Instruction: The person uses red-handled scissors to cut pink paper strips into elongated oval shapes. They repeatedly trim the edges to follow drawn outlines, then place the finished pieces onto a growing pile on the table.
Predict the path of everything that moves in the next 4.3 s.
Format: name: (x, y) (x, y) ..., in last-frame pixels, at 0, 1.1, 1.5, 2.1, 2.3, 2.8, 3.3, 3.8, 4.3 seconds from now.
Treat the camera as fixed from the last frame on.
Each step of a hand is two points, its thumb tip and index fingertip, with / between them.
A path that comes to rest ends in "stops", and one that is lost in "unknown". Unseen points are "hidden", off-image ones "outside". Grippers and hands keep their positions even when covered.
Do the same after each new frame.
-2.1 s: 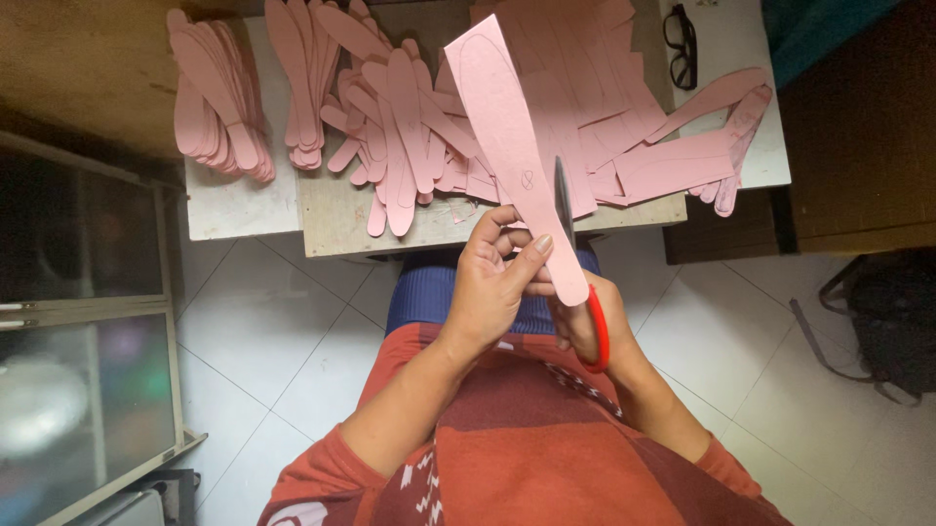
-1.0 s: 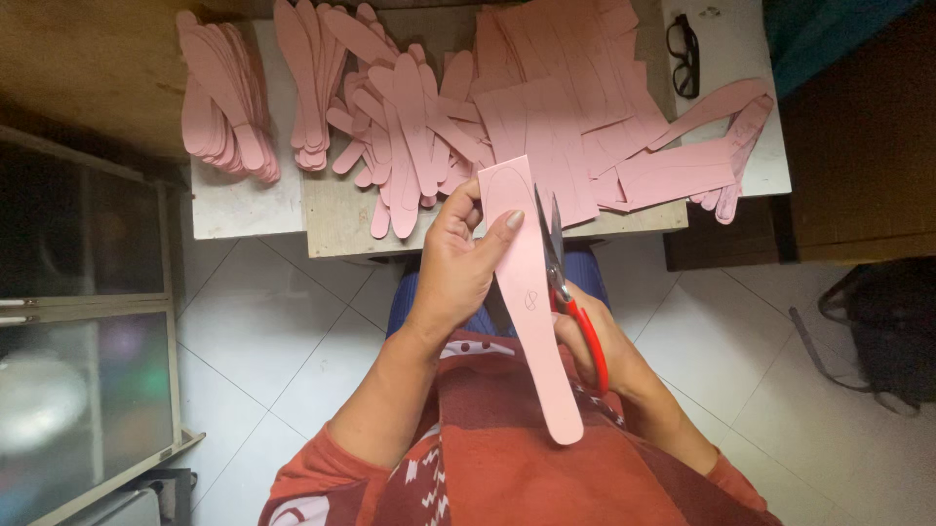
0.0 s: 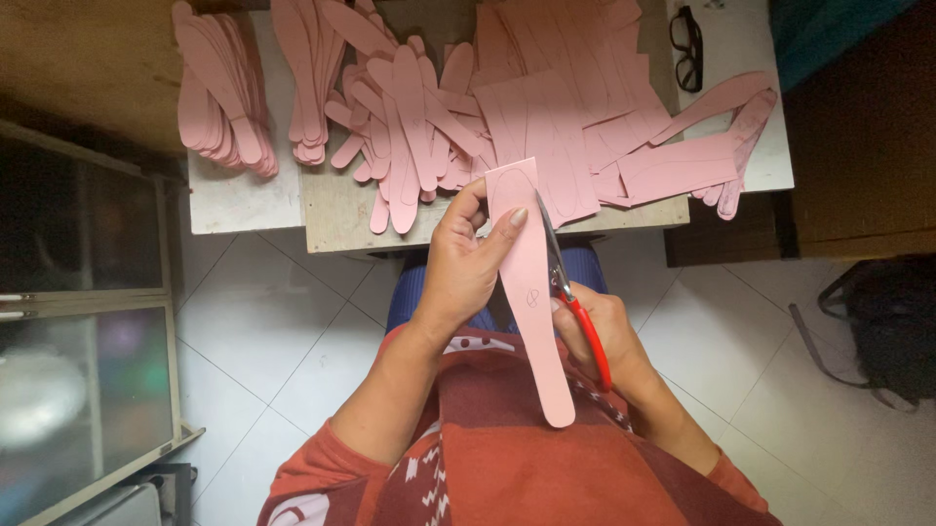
red-handled scissors: (562, 285) (579, 270) (584, 255) (584, 258) (583, 269) (582, 274) (577, 294) (573, 236) (581, 252)
pink paper strip with rounded narrow end: (529, 288) (539, 300) (532, 305) (511, 304) (499, 308) (491, 319) (451, 316) (448, 196) (450, 214)
left hand: (523, 215)/(516, 182) (546, 226)/(545, 201) (557, 236)/(563, 204) (554, 239)/(566, 210) (545, 245)/(557, 216) (547, 267)/(565, 240) (515, 277)/(537, 253) (539, 201)/(554, 191) (539, 218)/(555, 223)
right hand: (557, 302)/(550, 310) (567, 281)/(563, 298) (569, 278)/(556, 271) (574, 284)/(571, 296) (576, 293)/(571, 300) (591, 302)/(552, 295) (577, 319)/(589, 334) (571, 266)/(534, 269) (590, 290)/(535, 264)

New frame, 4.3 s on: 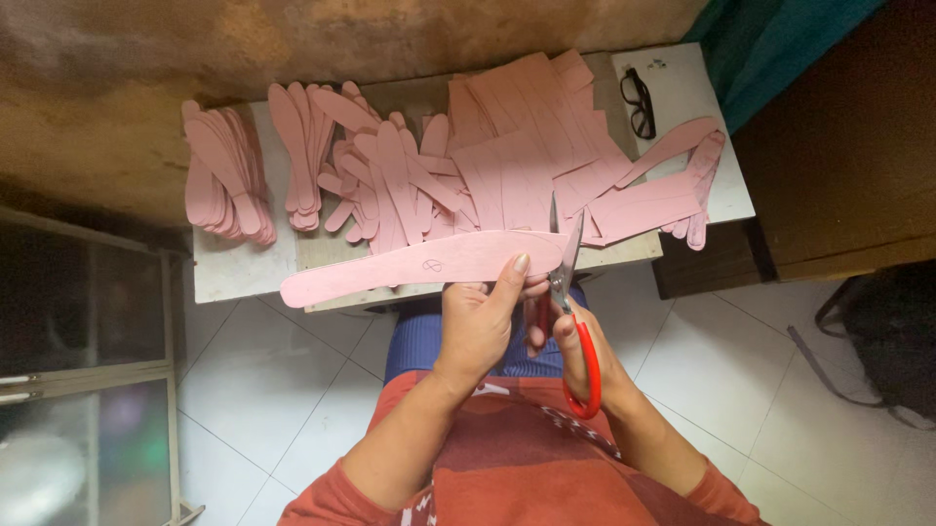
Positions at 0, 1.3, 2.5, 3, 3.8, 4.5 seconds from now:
red-handled scissors: (560, 289) (551, 313) (561, 321) (556, 308) (555, 268) (569, 273)
pink paper strip with rounded narrow end: (436, 264) (430, 197) (473, 204) (466, 202) (450, 203) (388, 205)
left hand: (519, 262)/(535, 265) (501, 247)/(499, 235) (529, 275)/(527, 252) (521, 269)/(518, 249) (500, 256)/(495, 237) (494, 232)/(474, 202)
right hand: (570, 324)/(521, 305) (552, 334)/(553, 360) (551, 338)/(535, 317) (548, 323)/(558, 351) (519, 287)/(549, 301) (520, 285)/(544, 277)

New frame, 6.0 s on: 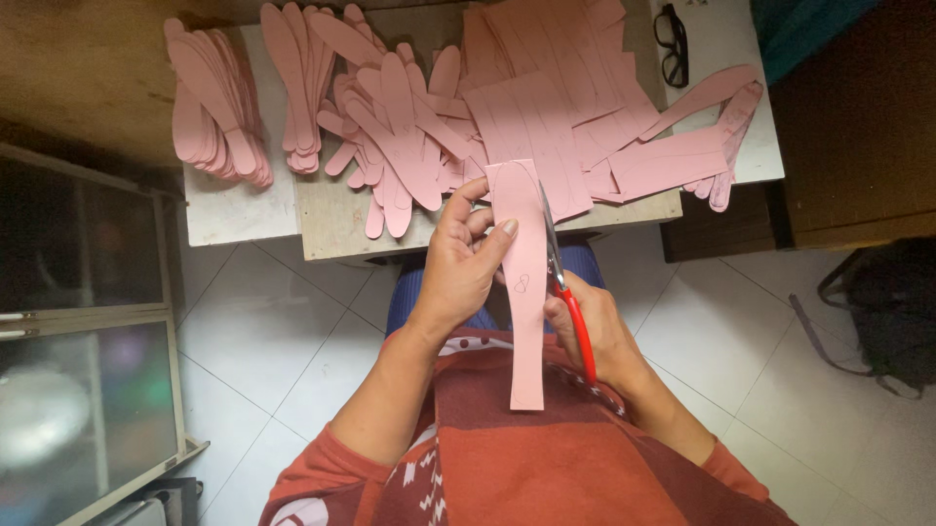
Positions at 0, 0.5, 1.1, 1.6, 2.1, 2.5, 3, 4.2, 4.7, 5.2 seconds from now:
red-handled scissors: (557, 278) (561, 277) (569, 268) (569, 267) (580, 257) (577, 264) (576, 265) (579, 252) (571, 261) (564, 265)
pink paper strip with drawn outline: (524, 281) (521, 273) (525, 300) (517, 299) (514, 300) (498, 305) (489, 313) (459, 229) (442, 207) (446, 166)
left hand: (512, 225)/(499, 180) (510, 215)/(497, 177) (535, 224)/(532, 196) (534, 221)/(533, 197) (552, 228)/(557, 203) (542, 236)/(547, 212) (544, 255)/(552, 232) (541, 224)/(561, 237) (523, 221)/(538, 215) (537, 214)/(515, 200)
right hand: (546, 299)/(545, 303) (548, 289)/(554, 309) (555, 280)/(547, 277) (561, 282)/(565, 306) (578, 278)/(558, 277) (578, 284)/(571, 305) (575, 291)/(565, 295) (587, 281)/(539, 269) (578, 284)/(553, 303) (565, 293)/(531, 278)

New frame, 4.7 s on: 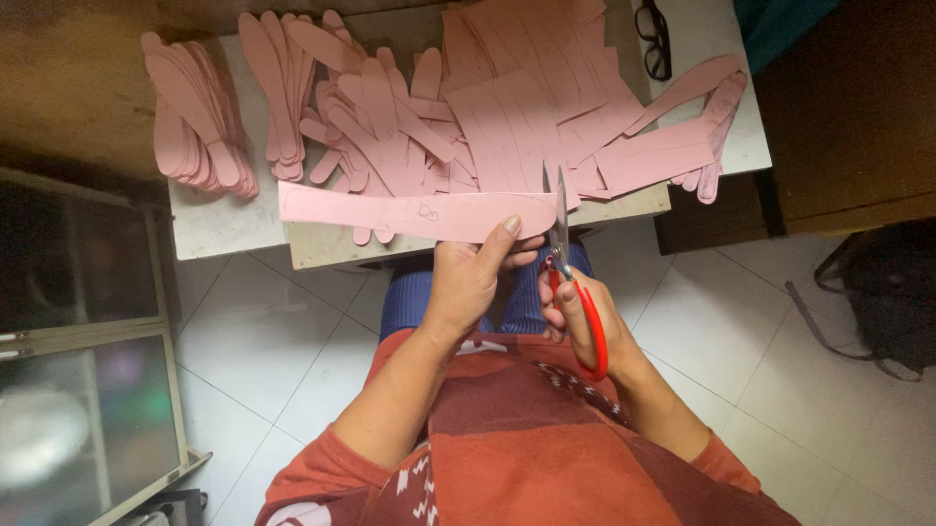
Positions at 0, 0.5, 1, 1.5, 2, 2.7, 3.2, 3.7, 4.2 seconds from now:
red-handled scissors: (560, 260) (552, 264) (556, 267) (553, 274) (553, 273) (546, 273) (548, 271) (548, 272) (557, 276)
pink paper strip with drawn outline: (426, 212) (428, 170) (433, 163) (447, 147) (453, 137) (462, 138) (463, 137) (462, 137) (486, 149)
left hand: (510, 221)/(526, 214) (524, 214)/(501, 200) (526, 222)/(512, 204) (517, 223)/(510, 204) (503, 204)/(493, 180) (506, 210)/(495, 178) (507, 209)/(495, 174) (502, 207)/(492, 176) (520, 224)/(517, 187)
right hand: (567, 283)/(544, 302) (553, 293)/(521, 278) (557, 289)/(541, 299) (550, 296)/(554, 315) (547, 293)/(562, 319) (548, 298)/(536, 306) (545, 295)/(544, 311) (543, 294)/(553, 320) (547, 292)/(547, 301)

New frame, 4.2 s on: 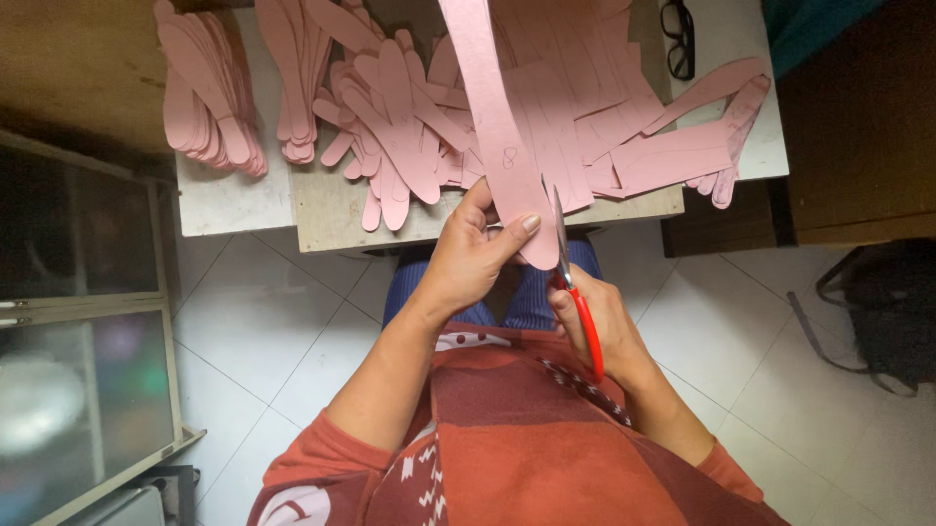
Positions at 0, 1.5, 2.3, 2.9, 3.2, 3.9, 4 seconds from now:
red-handled scissors: (566, 273) (554, 261) (552, 252) (574, 250) (576, 248) (584, 237) (584, 235)
pink paper strip with drawn outline: (503, 140) (553, 303) (557, 301) (565, 305) (564, 304) (550, 309) (548, 306)
left hand: (532, 219)/(531, 181) (524, 215)/(518, 182) (524, 206)/(520, 181) (550, 201)/(546, 192) (553, 200)/(551, 192) (567, 204)/(562, 198) (569, 202)/(564, 195)
right hand: (556, 289)/(554, 298) (528, 321)/(522, 263) (538, 304)/(529, 279) (538, 279)/(535, 215) (551, 275)/(536, 240) (567, 248)/(552, 208) (569, 250)/(552, 202)

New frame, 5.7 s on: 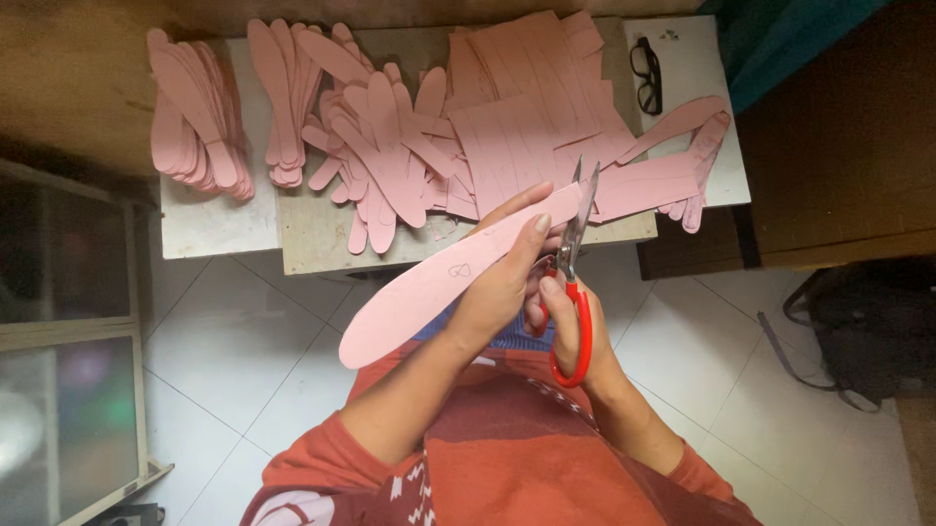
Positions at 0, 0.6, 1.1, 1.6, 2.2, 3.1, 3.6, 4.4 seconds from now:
red-handled scissors: (565, 263) (565, 267) (554, 275) (556, 273) (553, 285) (549, 295) stops
pink paper strip with drawn outline: (456, 273) (441, 273) (410, 224) (420, 218) (417, 196) (421, 180) (425, 176) (425, 150)
left hand: (539, 221)/(545, 186) (529, 240)/(543, 207) (508, 224)/(516, 199) (542, 239)/(542, 233) (532, 247)/(537, 246) (522, 262)/(527, 251) (506, 269)/(512, 259) (492, 230)/(493, 216)
right hand: (554, 278)/(531, 293) (580, 291)/(536, 300) (563, 294)/(536, 321) (562, 302)/(518, 273) (564, 312)/(530, 314) (545, 324)/(546, 327) (536, 331)/(555, 340) (536, 312)/(557, 341)

